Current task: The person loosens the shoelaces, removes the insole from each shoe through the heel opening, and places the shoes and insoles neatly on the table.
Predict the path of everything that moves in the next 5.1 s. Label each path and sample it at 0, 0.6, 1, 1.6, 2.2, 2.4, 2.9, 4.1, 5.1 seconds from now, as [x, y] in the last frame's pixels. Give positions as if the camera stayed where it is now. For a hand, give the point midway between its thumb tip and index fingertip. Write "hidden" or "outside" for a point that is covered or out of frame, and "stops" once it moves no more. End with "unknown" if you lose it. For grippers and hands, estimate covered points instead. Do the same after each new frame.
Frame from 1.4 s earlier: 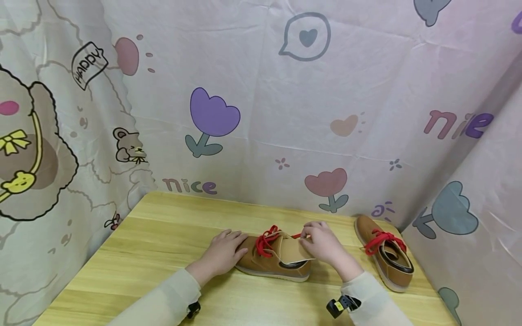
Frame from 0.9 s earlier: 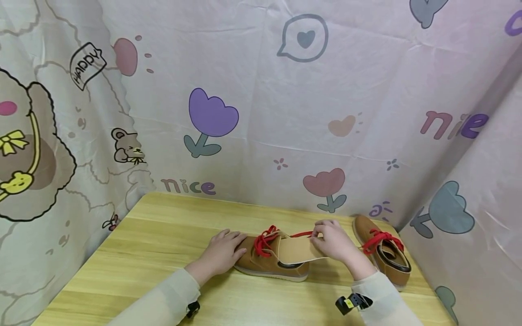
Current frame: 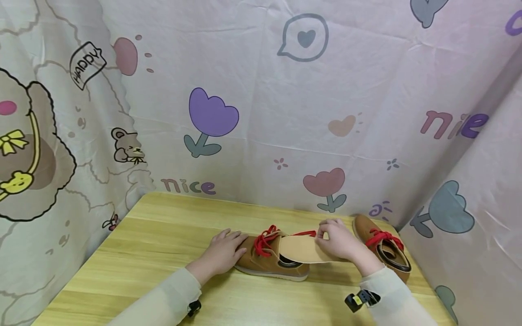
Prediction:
tan insole: [319, 250] [331, 252] [335, 246] [339, 246] [332, 249] stops
right hand: [315, 244] [328, 244] [332, 237] [338, 236] [336, 240] [335, 243] [338, 248] [318, 244] [302, 252]

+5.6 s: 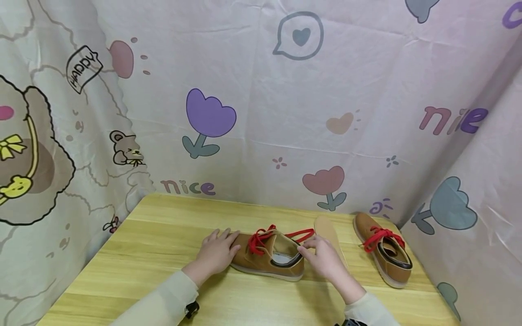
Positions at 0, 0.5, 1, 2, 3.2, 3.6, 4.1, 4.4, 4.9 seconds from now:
brown shoe with untied red laces: [265, 256] [263, 255] [262, 256] [262, 256] [258, 256] [256, 256] [252, 256] stops
left hand: [234, 242] [227, 245] [226, 249] [234, 251] [242, 250] [240, 244] [239, 240] [239, 240] [240, 234]
right hand: [295, 252] [294, 249] [292, 251] [287, 249] [275, 261] [268, 266] [264, 270] [265, 270] [270, 269]

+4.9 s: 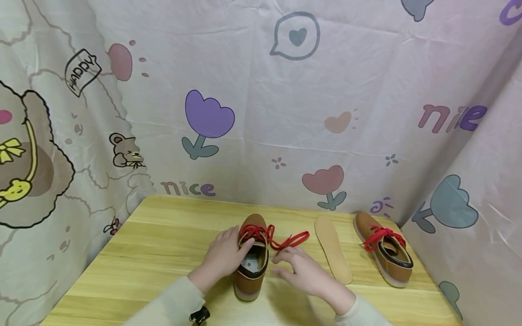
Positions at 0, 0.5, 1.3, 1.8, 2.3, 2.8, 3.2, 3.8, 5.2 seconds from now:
brown shoe with untied red laces: [251, 256] [252, 256] [251, 257] [241, 254] [224, 253] [208, 252] [194, 252] [178, 251] [144, 243]
left hand: [240, 234] [253, 233] [264, 239] [251, 239] [234, 237] [216, 236] [202, 235] [186, 234] [152, 226]
right hand: [269, 269] [276, 269] [284, 272] [293, 272] [303, 269] [316, 266] [327, 263] [341, 259] [365, 246]

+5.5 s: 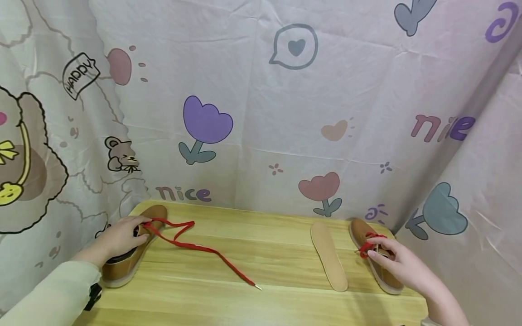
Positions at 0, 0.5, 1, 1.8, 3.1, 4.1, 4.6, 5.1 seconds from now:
left hand: [141, 230] [136, 229] [135, 230] [137, 228] [151, 226] [167, 235] [175, 238] [179, 239]
right hand: [363, 249] [368, 246] [380, 238] [387, 233] [383, 238] [379, 245] [376, 245] [372, 249]

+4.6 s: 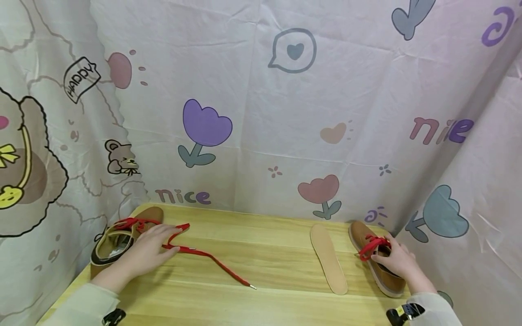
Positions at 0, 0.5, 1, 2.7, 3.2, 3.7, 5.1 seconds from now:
brown shoe with tied red laces: [378, 258] [378, 258] [379, 258] hidden [377, 263] [374, 265] [345, 263]
left hand: [174, 241] [179, 242] [188, 244] [221, 252] [230, 253] [235, 255] [261, 251]

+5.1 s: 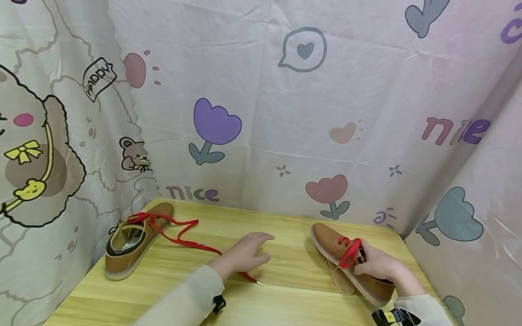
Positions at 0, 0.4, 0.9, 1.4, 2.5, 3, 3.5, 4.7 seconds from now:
brown shoe with tied red laces: [352, 264] [341, 263] [330, 265] [322, 267] [302, 275] [290, 280] [279, 287] [269, 282]
left hand: [268, 249] [280, 245] [287, 241] [290, 247] [272, 262] [259, 270] [248, 278] [240, 278]
right hand: [351, 261] [340, 261] [329, 263] [321, 266] [298, 273] [286, 279] [274, 287] [265, 283]

